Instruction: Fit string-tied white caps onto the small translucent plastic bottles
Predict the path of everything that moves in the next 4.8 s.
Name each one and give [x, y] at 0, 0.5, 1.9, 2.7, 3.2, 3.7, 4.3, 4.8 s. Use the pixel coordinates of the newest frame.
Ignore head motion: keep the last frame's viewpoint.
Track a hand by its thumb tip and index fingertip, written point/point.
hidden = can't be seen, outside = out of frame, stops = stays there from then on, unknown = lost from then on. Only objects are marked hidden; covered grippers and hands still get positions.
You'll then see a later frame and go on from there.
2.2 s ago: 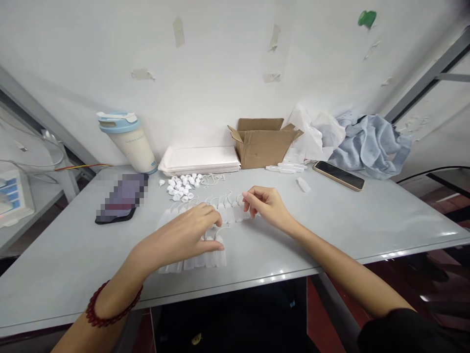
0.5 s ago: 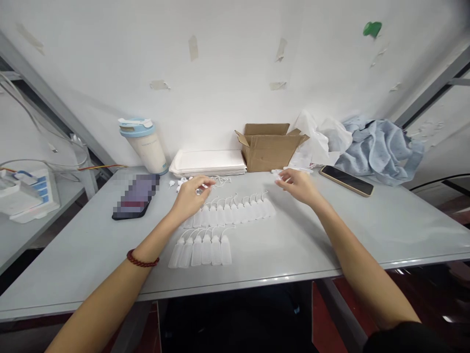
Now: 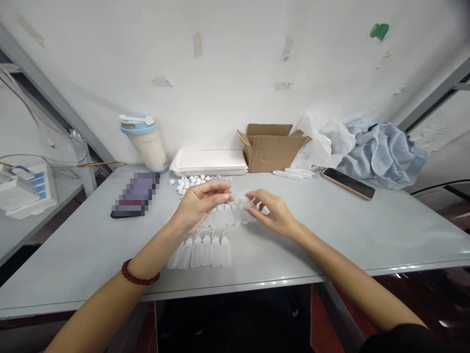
small translucent plastic bottle: [242, 201] [243, 206] [245, 209] [243, 205] [240, 204] [241, 208] [244, 233] [238, 251]
white cap with string: [231, 197] [234, 202] [231, 201] [235, 199] [237, 196] [237, 197] [241, 218] [238, 224]
left hand: [230, 197]/[229, 188] [236, 201]/[236, 196] [242, 209]/[240, 199] [233, 203]/[237, 199] [241, 214]/[241, 199] [243, 219]/[242, 199] [246, 243]/[243, 228] [240, 264]/[234, 247]
right hand: [247, 208]/[244, 200] [245, 214]/[242, 205] [244, 217]/[236, 204] [246, 212]/[241, 201] [249, 208]/[237, 195] [244, 212]/[244, 205] [243, 215]/[251, 228] [245, 215]/[251, 231]

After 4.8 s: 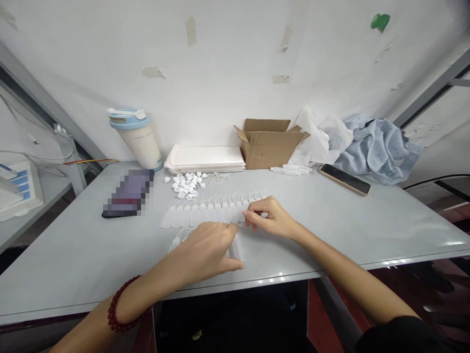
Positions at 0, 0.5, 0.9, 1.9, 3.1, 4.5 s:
small translucent plastic bottle: hidden hidden hidden hidden [279, 170] [243, 199]
white cap with string: [236, 222] [233, 228] [233, 229] [232, 230] [231, 236] [231, 236]
left hand: [238, 262]/[232, 245] [239, 257]/[231, 248] [236, 259]/[231, 247] [235, 266]/[229, 247] [208, 176]/[208, 179] [239, 198]/[231, 211]
right hand: [244, 213]/[249, 228] [245, 212]/[249, 228] [243, 212]/[249, 227] [243, 212]/[250, 226] [287, 174]/[280, 167] [246, 205]/[241, 193]

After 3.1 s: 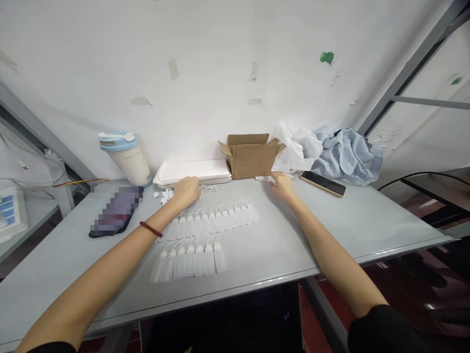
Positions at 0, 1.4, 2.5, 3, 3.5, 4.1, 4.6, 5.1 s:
small translucent plastic bottle: [264, 178] [229, 209] [230, 207] [229, 210] [232, 215] [229, 222] [231, 217] [234, 238]
white cap with string: hidden [216, 210] [220, 208] [223, 206] [227, 206] [228, 210] [231, 204] [232, 225]
left hand: [197, 189]/[197, 192] [222, 208]/[215, 220] [222, 207]/[224, 208] [223, 209]/[225, 214] [225, 210]/[224, 213] [222, 212]/[227, 214] [230, 227]/[235, 209] [237, 246]/[239, 226]
right hand: [271, 183]/[265, 176] [229, 214]/[224, 203] [230, 211]/[227, 202] [227, 217]/[225, 207] [230, 211]/[220, 210] [226, 217]/[217, 218] [230, 207]/[221, 213] [235, 220]/[228, 224]

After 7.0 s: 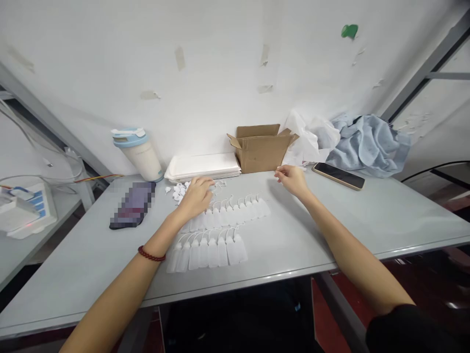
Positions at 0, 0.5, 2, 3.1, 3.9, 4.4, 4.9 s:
small translucent plastic bottle: hidden [285, 172] [270, 170] [241, 194] [238, 206] [238, 208] [236, 203]
white cap with string: hidden hidden hidden [230, 193] [231, 202] [231, 203] [231, 198]
left hand: [209, 191]/[217, 186] [214, 191]/[219, 189] [219, 195]/[219, 191] [233, 192]/[233, 196] [234, 202]/[233, 205] [237, 207]/[239, 205] [236, 202]/[235, 206]
right hand: [278, 173]/[274, 175] [291, 175]/[283, 170] [270, 172]/[272, 169] [246, 199]/[252, 197] [240, 214]/[241, 204] [237, 217]/[237, 207] [238, 209]/[235, 198]

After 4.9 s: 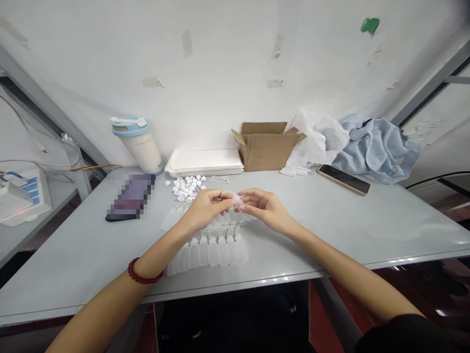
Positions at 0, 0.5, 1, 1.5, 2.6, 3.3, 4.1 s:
small translucent plastic bottle: [238, 201] [242, 200] [244, 209] [253, 240] [250, 247] stops
white cap with string: [233, 196] [238, 195] [244, 196] [251, 227] [246, 233] stops
left hand: [238, 200]/[236, 205] [241, 203]/[238, 204] [246, 222]/[251, 199] [256, 254]/[256, 234] [231, 206]/[231, 203] [215, 188]/[215, 187] [214, 188]/[215, 190]
right hand: [240, 208]/[237, 196] [240, 209]/[236, 199] [246, 206]/[237, 201] [254, 233]/[261, 244] [263, 228]/[269, 235] [292, 178]/[284, 168] [279, 181]/[275, 172]

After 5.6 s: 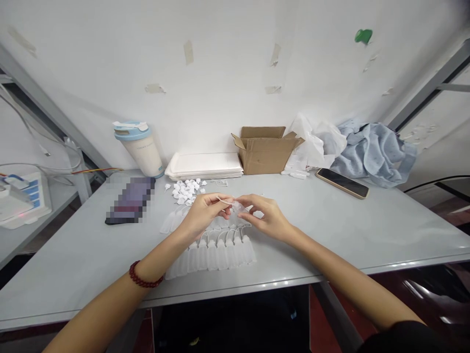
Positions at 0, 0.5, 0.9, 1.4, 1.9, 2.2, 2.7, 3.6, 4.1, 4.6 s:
small translucent plastic bottle: [239, 208] [240, 207] [241, 206] [242, 209] [242, 210] [240, 207] [244, 209] [258, 248] [258, 249] [256, 246]
white cap with string: [228, 202] [234, 201] [238, 199] [236, 200] [236, 201] [236, 200] [243, 198] [255, 231] stops
left hand: [235, 201]/[237, 203] [241, 204]/[242, 205] [240, 205]/[240, 200] [243, 206]/[243, 209] [242, 207]/[243, 212] [241, 203]/[243, 203] [246, 220]/[249, 201] [264, 263]/[261, 246] [263, 262]/[258, 247] [263, 258]/[260, 242]
right hand: [240, 214]/[234, 201] [240, 215]/[238, 204] [238, 216]/[239, 201] [237, 222]/[239, 203] [236, 222]/[238, 204] [241, 214]/[238, 201] [243, 208]/[242, 202] [265, 245]/[265, 251] [265, 245]/[267, 250] [263, 240]/[268, 244]

